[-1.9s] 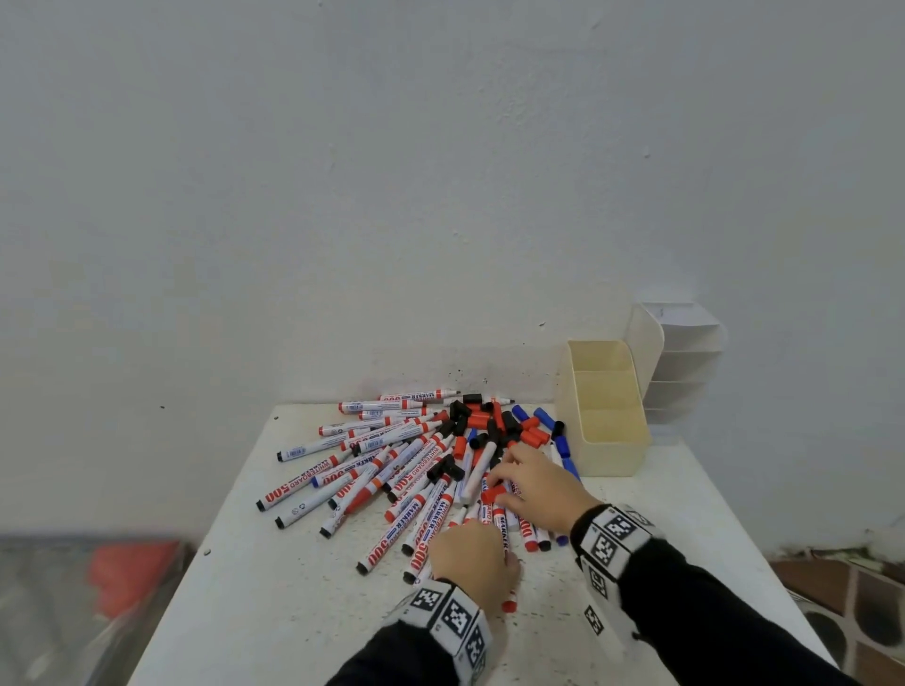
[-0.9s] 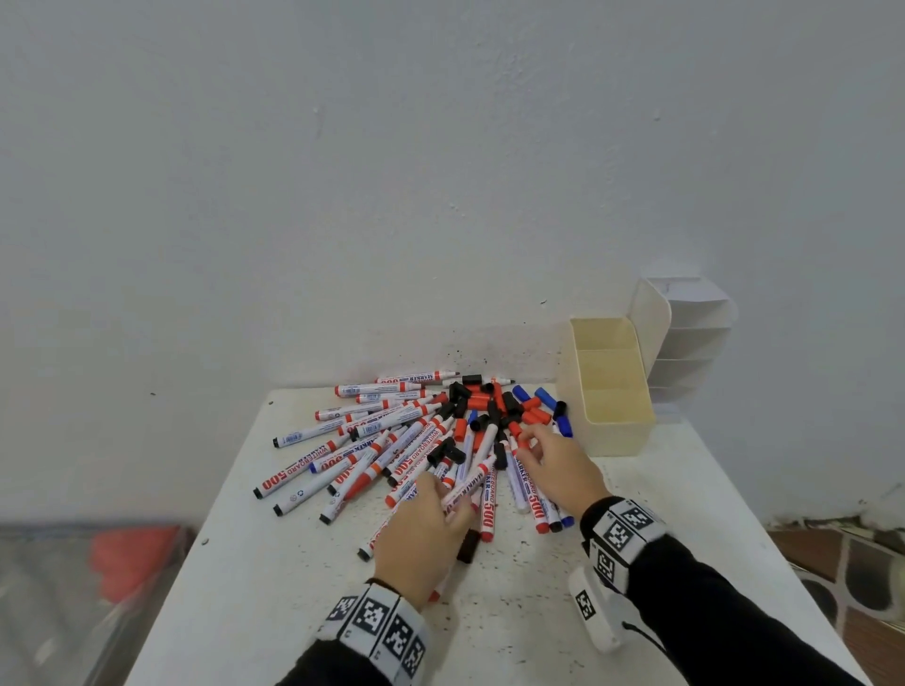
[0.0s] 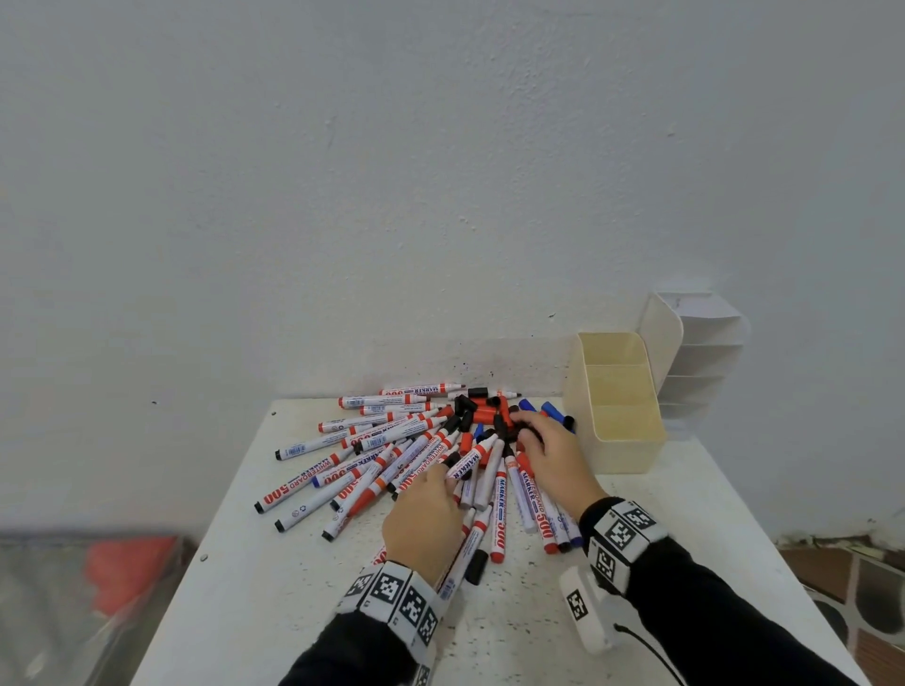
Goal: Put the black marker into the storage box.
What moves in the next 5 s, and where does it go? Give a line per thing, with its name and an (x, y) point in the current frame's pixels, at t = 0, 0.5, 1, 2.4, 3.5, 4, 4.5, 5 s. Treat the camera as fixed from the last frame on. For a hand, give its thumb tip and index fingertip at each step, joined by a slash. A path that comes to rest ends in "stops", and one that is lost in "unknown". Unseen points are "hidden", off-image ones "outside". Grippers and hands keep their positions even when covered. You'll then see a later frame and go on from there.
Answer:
whiteboard marker with black cap: (471, 460) (477, 464) (491, 465) (593, 355) stops
whiteboard marker with red cap: hidden hidden hidden (485, 521) (478, 458) (478, 466) (481, 470) (486, 483)
left hand: (448, 468)/(447, 480) (452, 469)/(454, 482) (489, 463)/(479, 495) (475, 536)/(463, 514) (476, 464)/(470, 456) (466, 468)/(467, 451) (466, 472)/(471, 458) (488, 475)/(481, 514)
right hand: (522, 429)/(511, 410) (511, 428)/(515, 417) (516, 421)/(516, 448) (598, 357)/(592, 340) (518, 437)/(507, 428) (521, 428)/(508, 419) (504, 439)/(497, 430) (495, 435)/(497, 466)

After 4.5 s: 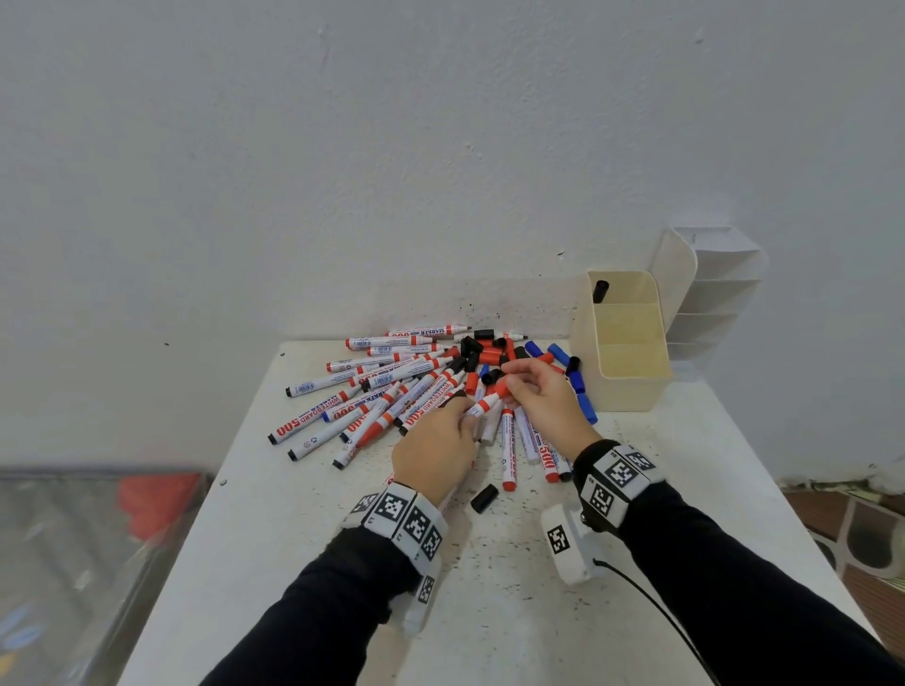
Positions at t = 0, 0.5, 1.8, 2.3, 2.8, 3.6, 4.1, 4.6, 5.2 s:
whiteboard marker with red cap: (485, 403) (490, 414) (610, 328) stops
whiteboard marker with black cap: hidden hidden (466, 437) (457, 409) (464, 411) (484, 430) (492, 422) (665, 249) (611, 291)
black marker cap: (484, 498) (484, 498) (484, 498) (477, 461) (497, 386) (494, 420) (581, 334) (682, 235) (611, 289)
left hand: (471, 405)/(475, 393) (492, 407)/(484, 443) (468, 456)/(450, 455) (454, 410)/(451, 408) (455, 410)/(451, 399) (483, 426)/(475, 454) (487, 387)/(498, 442) (447, 450)/(443, 439) (460, 438)/(443, 426)
right hand: (509, 374)/(501, 366) (500, 370)/(501, 399) (593, 325)/(603, 306) (470, 468)/(467, 454) (500, 380)/(497, 363) (492, 392)/(499, 425) (486, 353)/(501, 373) (668, 232)/(672, 222) (619, 292)/(614, 279)

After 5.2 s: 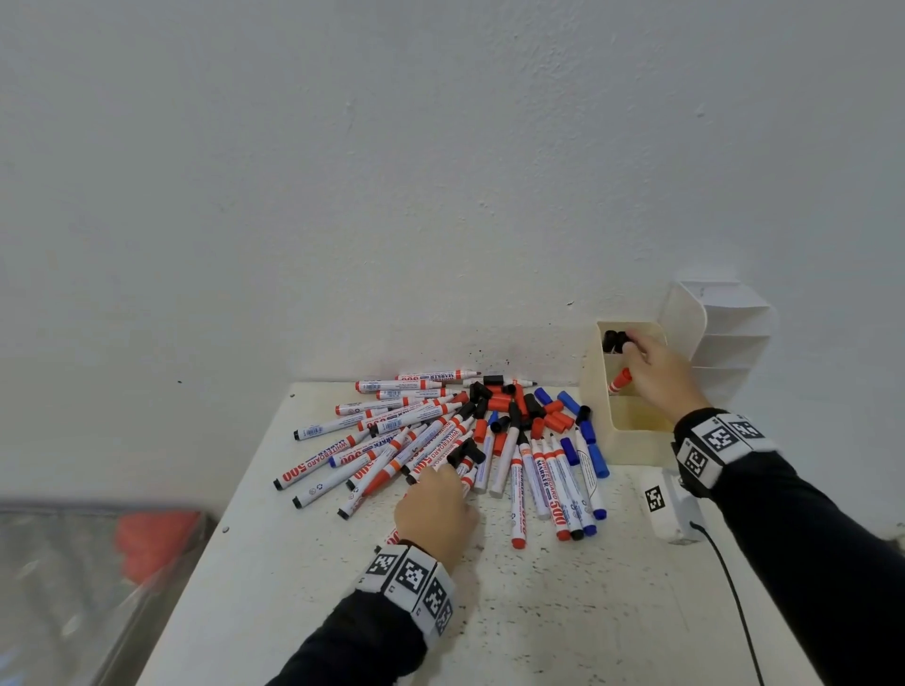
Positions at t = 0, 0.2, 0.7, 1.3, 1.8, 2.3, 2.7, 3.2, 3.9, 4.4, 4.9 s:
whiteboard marker with black cap: (468, 480) (464, 482) (456, 449) (468, 442) (498, 459) (508, 452) (644, 299) (644, 330) (622, 331) (607, 332) (607, 332)
whiteboard marker with black cap: hidden hidden hidden hidden hidden hidden (469, 471) (469, 471) (477, 447) (482, 439) (481, 431)
left hand: (469, 490)/(451, 477) (468, 477)/(453, 469) (454, 450)/(444, 447) (457, 443)/(450, 429) (494, 452)/(492, 480) (508, 441)/(514, 485) (464, 487)/(455, 478) (458, 490)/(454, 484) (472, 461)/(459, 461) (470, 451)/(468, 457) (467, 449)/(467, 451)
right hand: (629, 344)/(623, 330) (626, 326)/(617, 320) (465, 457)/(460, 421) (495, 422)/(481, 412) (507, 412)/(512, 445) (504, 406)/(513, 442) (664, 280)/(664, 266) (639, 329)/(643, 318) (587, 328)/(574, 333) (539, 423)/(530, 408) (496, 423)/(503, 419)

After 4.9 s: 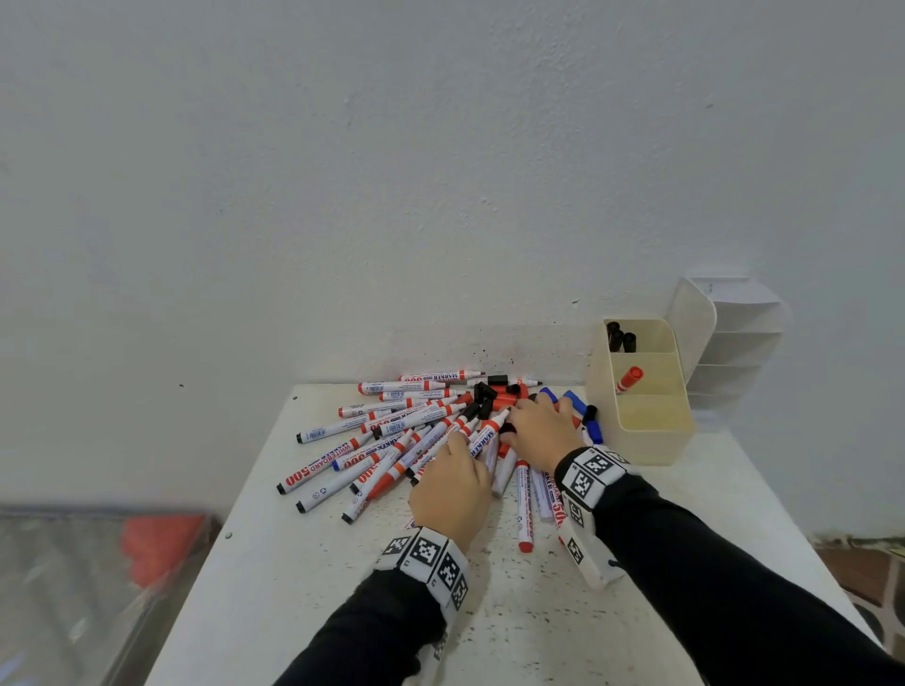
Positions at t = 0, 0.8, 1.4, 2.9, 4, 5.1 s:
whiteboard marker with black cap: (486, 433) (481, 432) (483, 432) (481, 431) (524, 406) (642, 341)
plain white marker with black cap: (505, 470) (505, 470) (505, 470) (505, 470) hidden (500, 434)
left hand: (473, 452)/(472, 454) (467, 445)/(466, 447) (468, 444)/(467, 439) (467, 438)/(462, 437) (508, 404)/(526, 442) (496, 430)/(485, 428)
right hand: (501, 425)/(508, 420) (531, 418)/(524, 405) (516, 408)/(531, 401) (515, 389)/(512, 378) (525, 343)/(531, 359) (654, 332)/(642, 334)

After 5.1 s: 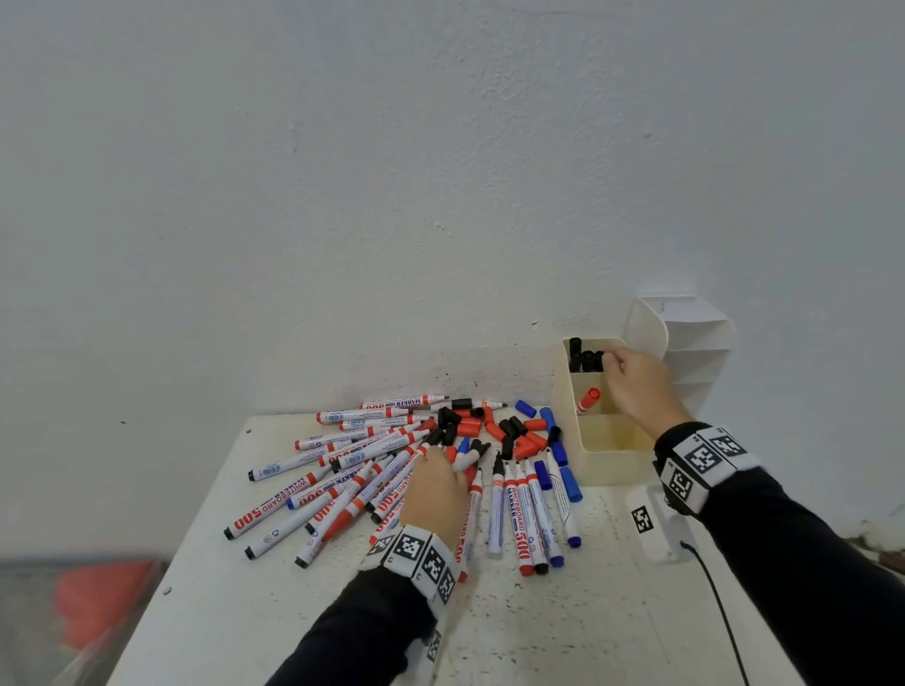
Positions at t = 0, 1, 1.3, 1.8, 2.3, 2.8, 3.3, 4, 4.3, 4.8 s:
plain white marker with black cap: (464, 461) (432, 438) (433, 439) (433, 443) (440, 447) (463, 452) (476, 449) (499, 424) (580, 350) (707, 337)
left hand: (458, 458)/(448, 456) (423, 455)/(417, 433) (421, 449)/(420, 440) (422, 450)/(420, 441) (426, 453)/(423, 438) (448, 450)/(452, 439) (471, 451)/(477, 476) (471, 493)/(463, 489) (475, 506)/(465, 503) (484, 504)/(468, 501)
right hand: (610, 352)/(599, 354) (484, 449)/(466, 441) (484, 447)/(484, 436) (481, 451)/(475, 436) (490, 412)/(474, 405) (475, 402)/(485, 435) (484, 397)/(493, 432) (508, 381)/(518, 355) (588, 328)/(606, 307) (714, 334)/(723, 319)

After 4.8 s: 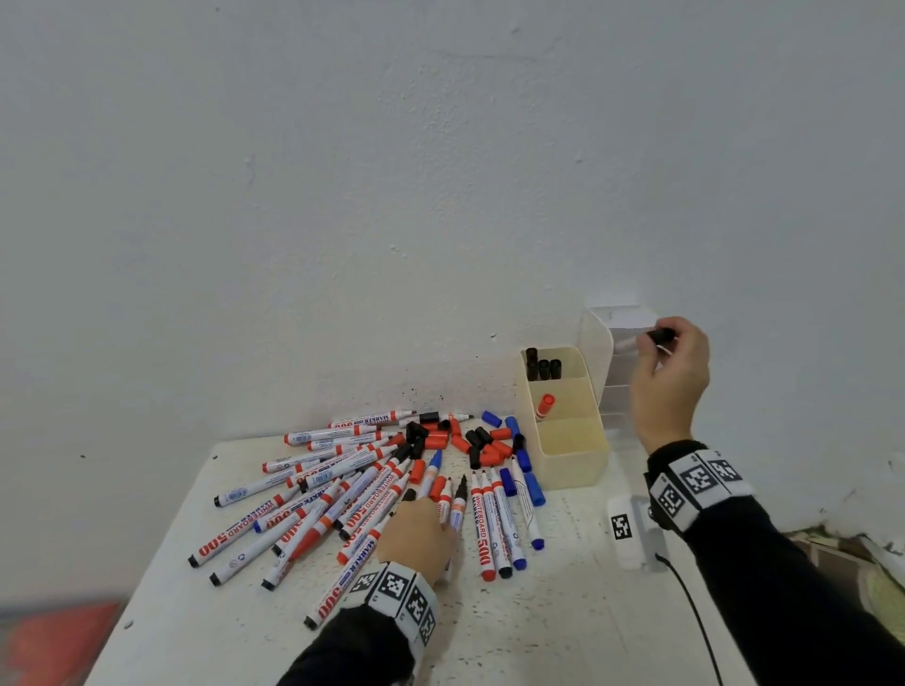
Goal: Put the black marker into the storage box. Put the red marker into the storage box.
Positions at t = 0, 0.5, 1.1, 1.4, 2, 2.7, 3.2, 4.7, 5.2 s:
plain white marker with black cap: (646, 341) (619, 348) stops
whiteboard marker with red cap: (444, 502) (435, 489) (379, 481) (388, 486) (415, 478) (450, 477) (518, 354) hidden (560, 403)
uncapped black-tipped marker: (457, 515) (457, 515) (457, 515) (457, 515) (457, 515) (457, 515) (457, 515) (409, 475) (379, 476)
left hand: (450, 513)/(435, 512) (439, 498)/(425, 492) (384, 483)/(381, 489) (394, 482)/(392, 484) (415, 476)/(419, 472) (454, 469)/(468, 498) (462, 508)/(447, 495) (407, 477)/(408, 490) (379, 480)/(381, 486)
right hand: (649, 338)/(656, 324) (601, 346)/(605, 334) (431, 492)/(431, 477) (431, 445)/(434, 429) (434, 441)/(432, 453) (451, 427)/(461, 459) (530, 327)/(534, 306) (511, 403)/(500, 411) (448, 459)/(414, 428)

